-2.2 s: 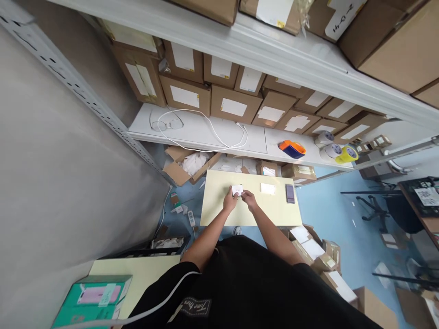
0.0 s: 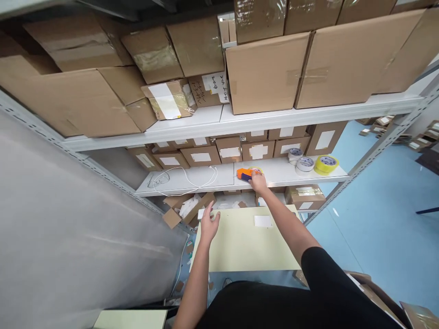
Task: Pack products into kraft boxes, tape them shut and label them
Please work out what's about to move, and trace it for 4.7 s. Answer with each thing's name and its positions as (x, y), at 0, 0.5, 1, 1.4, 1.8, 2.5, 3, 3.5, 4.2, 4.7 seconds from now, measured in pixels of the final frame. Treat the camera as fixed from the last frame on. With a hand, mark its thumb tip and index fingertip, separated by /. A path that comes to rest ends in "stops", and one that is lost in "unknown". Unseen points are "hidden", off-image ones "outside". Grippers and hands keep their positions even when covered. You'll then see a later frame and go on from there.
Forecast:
orange and blue tape dispenser: (248, 175) (246, 198) (278, 236) (283, 240) (282, 239) (287, 243) stops
folded strip of white labels: (263, 221) (263, 221) (263, 221) (263, 221) (263, 221) (263, 221) (264, 218) (265, 215) (262, 210) (254, 210)
left hand: (217, 212)/(213, 201) (225, 208)/(216, 194) (235, 217)/(230, 202) (242, 223)/(239, 211) (247, 226)/(245, 215) (254, 228)/(253, 220) (251, 234)/(251, 227) (257, 218)/(260, 210) (260, 208)/(256, 209) (267, 207)/(265, 203)
right hand: (250, 180)/(251, 174) (249, 206)/(248, 201) (280, 244)/(280, 240) (283, 246)/(284, 242) (279, 243)/(281, 237) (273, 227)/(276, 225) (271, 220)/(272, 221) (270, 216)/(274, 223) (280, 210)/(280, 213) (280, 215)/(281, 218)

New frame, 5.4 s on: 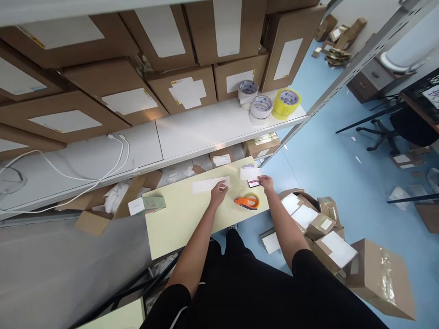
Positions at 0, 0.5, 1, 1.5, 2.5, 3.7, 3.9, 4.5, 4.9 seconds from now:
left hand: (227, 187)/(226, 182) (220, 200)/(219, 195) (214, 198)/(213, 193) (213, 202)/(212, 197) (215, 201)/(214, 197) (201, 192)/(194, 190) (200, 190)/(193, 189) (200, 191)/(197, 189) (220, 186)/(217, 182)

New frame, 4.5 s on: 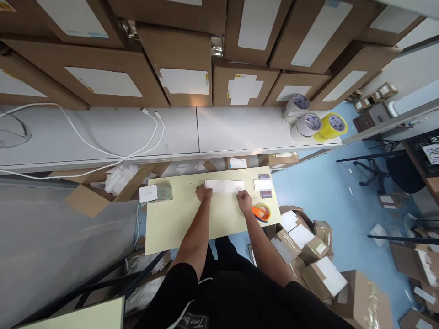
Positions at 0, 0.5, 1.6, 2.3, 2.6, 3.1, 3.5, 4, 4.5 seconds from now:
folded strip of white labels: (224, 186) (234, 187) stops
left hand: (211, 189)/(207, 186) (237, 189)/(234, 184) outside/(77, 324) outside outside outside outside outside outside
right hand: (239, 195)/(238, 194) (249, 194)/(249, 191) (124, 310)/(119, 286) outside outside outside outside outside outside

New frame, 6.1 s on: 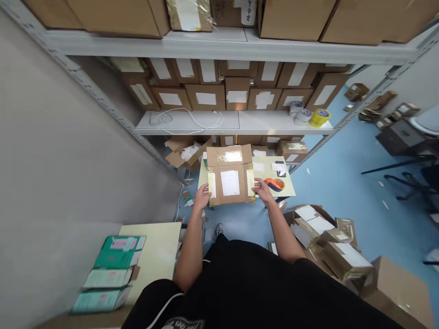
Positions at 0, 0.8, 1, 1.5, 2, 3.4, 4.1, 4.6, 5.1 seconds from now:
kraft shipping box with old labels: (230, 175) (229, 173) (232, 171) (242, 169) (237, 173) (236, 174) (242, 177) (242, 177) hidden
left hand: (212, 192)/(209, 184) (228, 173)/(225, 176) (237, 170)/(234, 173) (231, 153)/(224, 151) (224, 169)/(224, 163) (227, 174)/(223, 166) (236, 177)/(230, 168) (238, 176)/(232, 169) unknown
right hand: (252, 189)/(252, 180) (244, 186)/(243, 174) (243, 189)/(241, 177) (259, 174)/(257, 169) (248, 165)/(253, 162) (242, 179)/(248, 169) (252, 181)/(256, 173) (274, 183)/(273, 180) (270, 183)/(273, 181)

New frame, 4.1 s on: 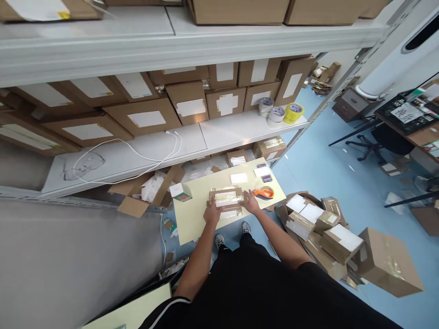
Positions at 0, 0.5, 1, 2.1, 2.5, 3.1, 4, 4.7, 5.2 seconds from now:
orange and blue tape dispenser: (263, 192) (261, 192) (262, 192) (237, 197) (239, 197) (240, 198) (245, 193) (242, 194) (240, 193)
right hand: (242, 203)/(243, 191) (264, 195)/(262, 192) (260, 196)/(262, 192) (239, 206)/(238, 199) (241, 204)/(239, 197) (242, 204)/(239, 196) (244, 196)/(246, 195) (241, 195)/(241, 192) (240, 194)/(239, 191)

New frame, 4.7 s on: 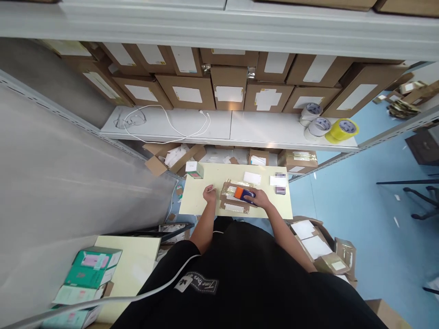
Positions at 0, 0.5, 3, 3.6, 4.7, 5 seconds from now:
orange and blue tape dispenser: (245, 195) (244, 193) (278, 208) stops
kraft shipping box with old labels: (236, 198) (236, 198) (230, 190) (230, 192) (231, 188) (229, 187)
left hand: (216, 186)/(214, 185) (223, 186)/(223, 188) (211, 185)/(210, 182) (219, 194)/(212, 186) (224, 200)/(221, 189) (222, 198)/(223, 196)

